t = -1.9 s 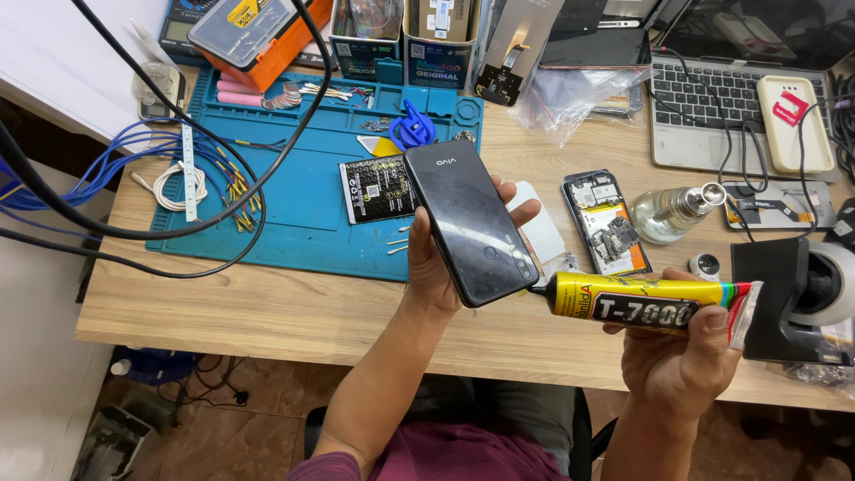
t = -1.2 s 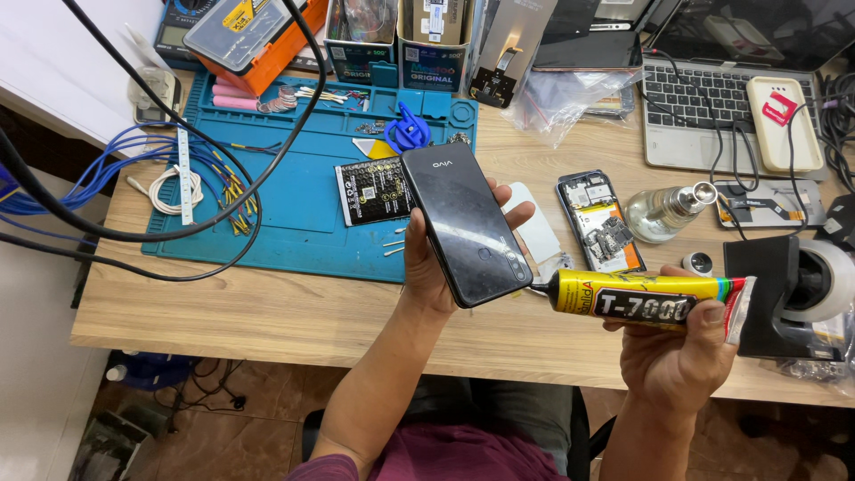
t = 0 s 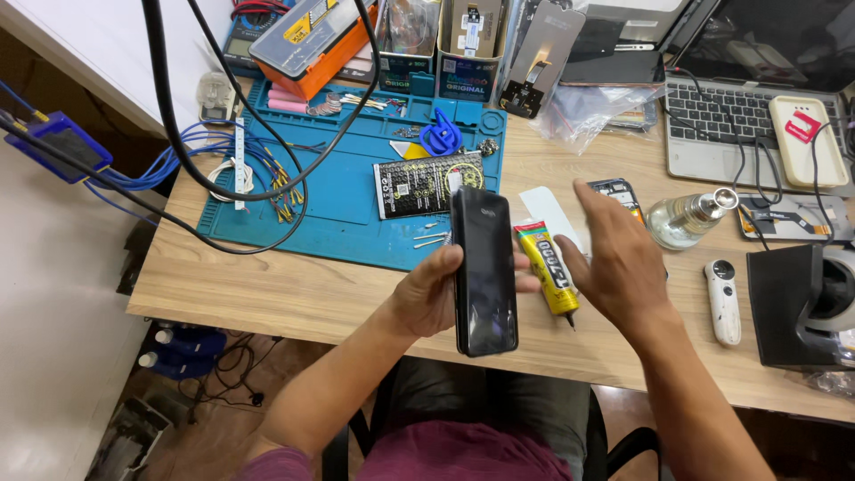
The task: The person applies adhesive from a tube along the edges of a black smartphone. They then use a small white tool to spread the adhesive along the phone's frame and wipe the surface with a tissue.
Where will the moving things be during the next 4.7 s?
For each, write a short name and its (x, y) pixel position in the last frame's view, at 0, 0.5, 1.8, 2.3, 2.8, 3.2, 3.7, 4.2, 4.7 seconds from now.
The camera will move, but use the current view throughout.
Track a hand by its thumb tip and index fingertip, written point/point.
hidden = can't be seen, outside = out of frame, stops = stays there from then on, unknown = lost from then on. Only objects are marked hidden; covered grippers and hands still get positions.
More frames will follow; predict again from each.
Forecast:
black Vivo smartphone: (485, 271) (518, 336) (553, 266) (542, 263) (533, 256) (474, 241) (456, 239) (487, 248) (492, 253)
yellow T-7000 adhesive tube: (548, 269) (548, 269) (548, 269) (548, 269) (548, 269) (548, 269) (564, 264) (609, 277) (570, 294)
left hand: (458, 251)/(516, 244) (533, 306)/(550, 315) (489, 242)/(581, 208) (488, 238)/(571, 215) (475, 232)/(568, 210) (408, 231)/(494, 192) (396, 233)/(467, 191) (446, 248)/(487, 197) (456, 256)/(494, 195)
right hand: (561, 236)/(579, 185) (556, 327)/(512, 341) (580, 321)/(562, 205) (571, 315)/(543, 202) (568, 316)/(551, 193) (546, 270)/(570, 232) (560, 257)/(584, 202) (690, 308)/(658, 269) (667, 320)/(630, 281)

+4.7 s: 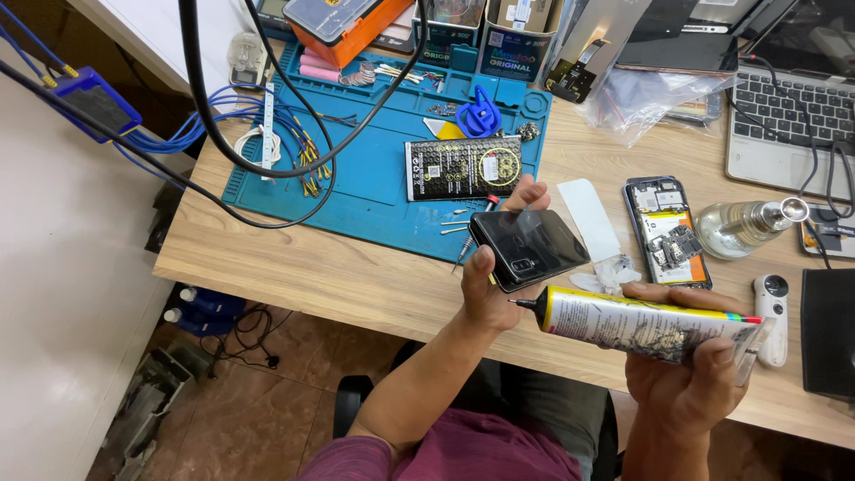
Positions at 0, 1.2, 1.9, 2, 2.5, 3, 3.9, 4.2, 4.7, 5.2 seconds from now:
yellow T-7000 adhesive tube: (644, 327) (638, 322) (636, 319) (638, 319) (647, 318) (652, 316) (660, 314) stops
left hand: (490, 251)/(534, 186) (489, 250)/(535, 190) (485, 249)/(535, 191) (486, 249)/(538, 191) (488, 252)/(540, 190) (484, 251)/(541, 190) (478, 249)/(542, 191) (478, 250)/(541, 190) (473, 248)/(539, 194) (463, 248)/(536, 195)
right hand: (721, 343)/(680, 294) (709, 331)/(674, 292) (703, 327)/(668, 291) (707, 325)/(670, 291) (713, 324)/(674, 292) stops

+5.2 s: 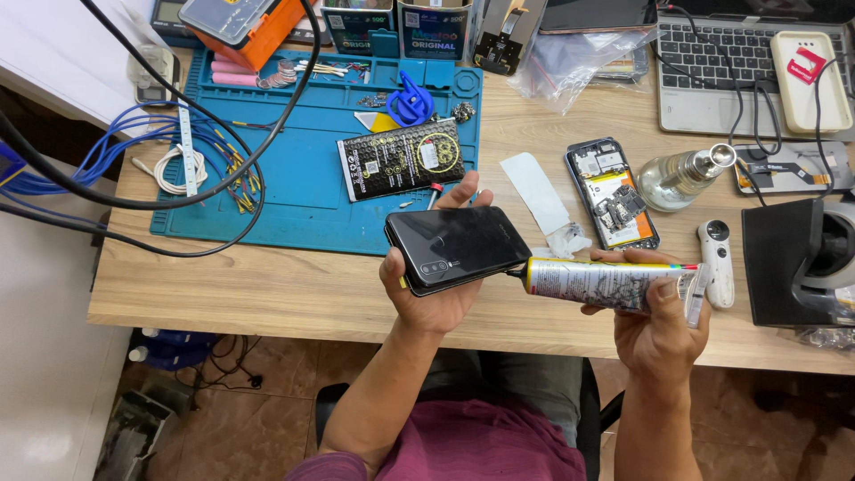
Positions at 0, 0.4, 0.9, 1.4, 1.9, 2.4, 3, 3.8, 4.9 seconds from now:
black Vivo smartphone: (457, 249) (454, 250) (452, 253) (453, 255) (425, 245) (417, 254) (445, 261) (490, 248) (473, 242)
yellow T-7000 adhesive tube: (609, 285) (612, 285) (617, 283) (617, 281) (633, 256) (520, 238) stops
left hand: (393, 251)/(466, 182) (386, 253)/(466, 186) (377, 254)/(466, 188) (376, 250)/(473, 190) (342, 240)/(443, 186) (324, 256)/(434, 195) (382, 244)/(477, 205) (361, 224)/(466, 168) (485, 271)/(480, 200)
right hand: (658, 283)/(627, 256) (661, 278)/(627, 256) (665, 274)/(631, 254) (665, 270)/(631, 252) (680, 235)/(675, 235) (495, 196)/(513, 212) (467, 331)/(464, 215) (498, 306)/(525, 182) (522, 301)/(544, 166)

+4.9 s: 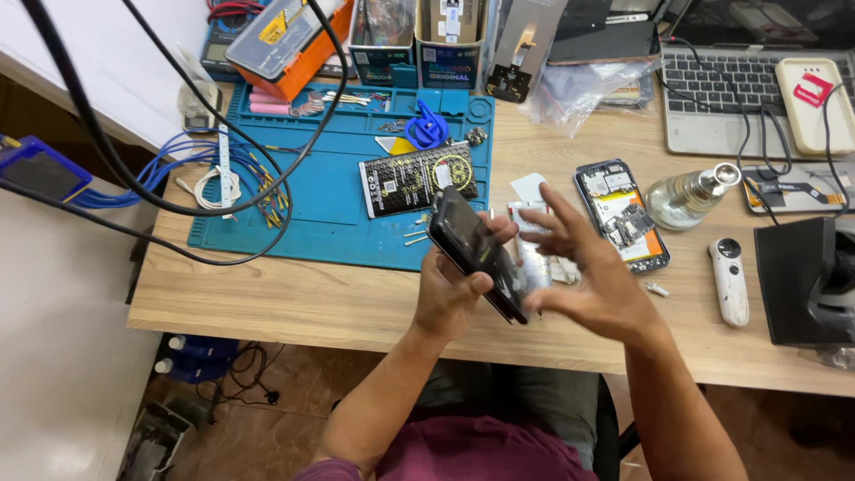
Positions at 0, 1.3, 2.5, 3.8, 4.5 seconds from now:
black Vivo smartphone: (478, 254) (442, 234) (436, 223) stops
yellow T-7000 adhesive tube: (532, 251) (532, 251) (596, 301) (581, 296) (578, 293)
left hand: (489, 280)/(486, 216) (403, 226)/(456, 201) (411, 225)/(435, 192) stops
right hand: (523, 309)/(544, 185) (512, 257)/(545, 197) (660, 318)/(616, 273) (640, 310)/(601, 270) (635, 308)/(598, 271)

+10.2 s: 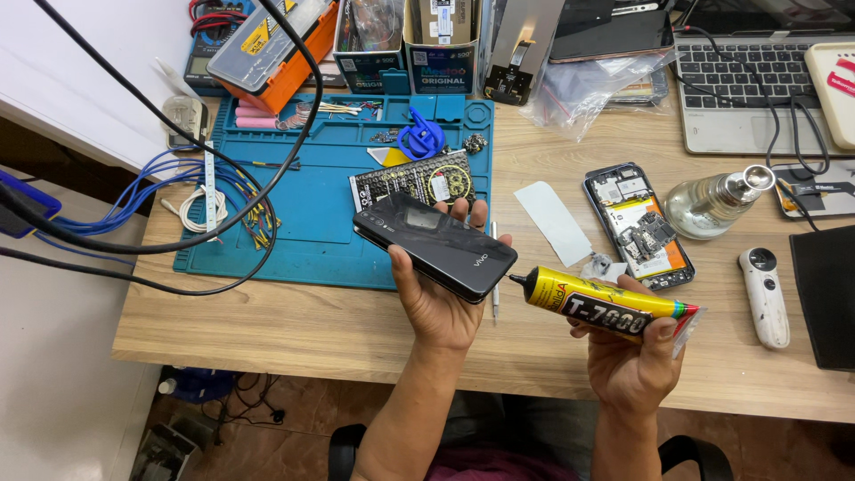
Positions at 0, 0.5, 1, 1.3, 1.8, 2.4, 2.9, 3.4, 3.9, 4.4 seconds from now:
black Vivo smartphone: (436, 247) (435, 245) (436, 247) (434, 248) (435, 247) (437, 248) (428, 248) (459, 301) (504, 297) (515, 299)
yellow T-7000 adhesive tube: (604, 306) (605, 304) (606, 303) (608, 303) (610, 301) (611, 300) (653, 291) (558, 296) (566, 285) (566, 285)
small white cap-like tool: (681, 306) (681, 306) (681, 306) (681, 306) (681, 306) (681, 306) (681, 306) (681, 306) (681, 312) (635, 352)
left hand: (395, 250)/(440, 207) (395, 249)/(440, 206) (394, 249)/(441, 206) (395, 251)/(440, 208) (394, 250)/(440, 208) (395, 252)/(443, 209) (383, 248)/(442, 211) (415, 297)/(480, 258) (465, 285)/(527, 260) (480, 286)/(537, 263)
right hand: (667, 322)/(621, 281) (667, 321)/(623, 281) (668, 321)/(627, 280) (669, 320)/(626, 279) (671, 318)/(627, 278) (671, 316)/(628, 278) (718, 254)/(670, 254) (526, 251)/(555, 253) (684, 318)/(694, 306) (639, 352)/(646, 348)

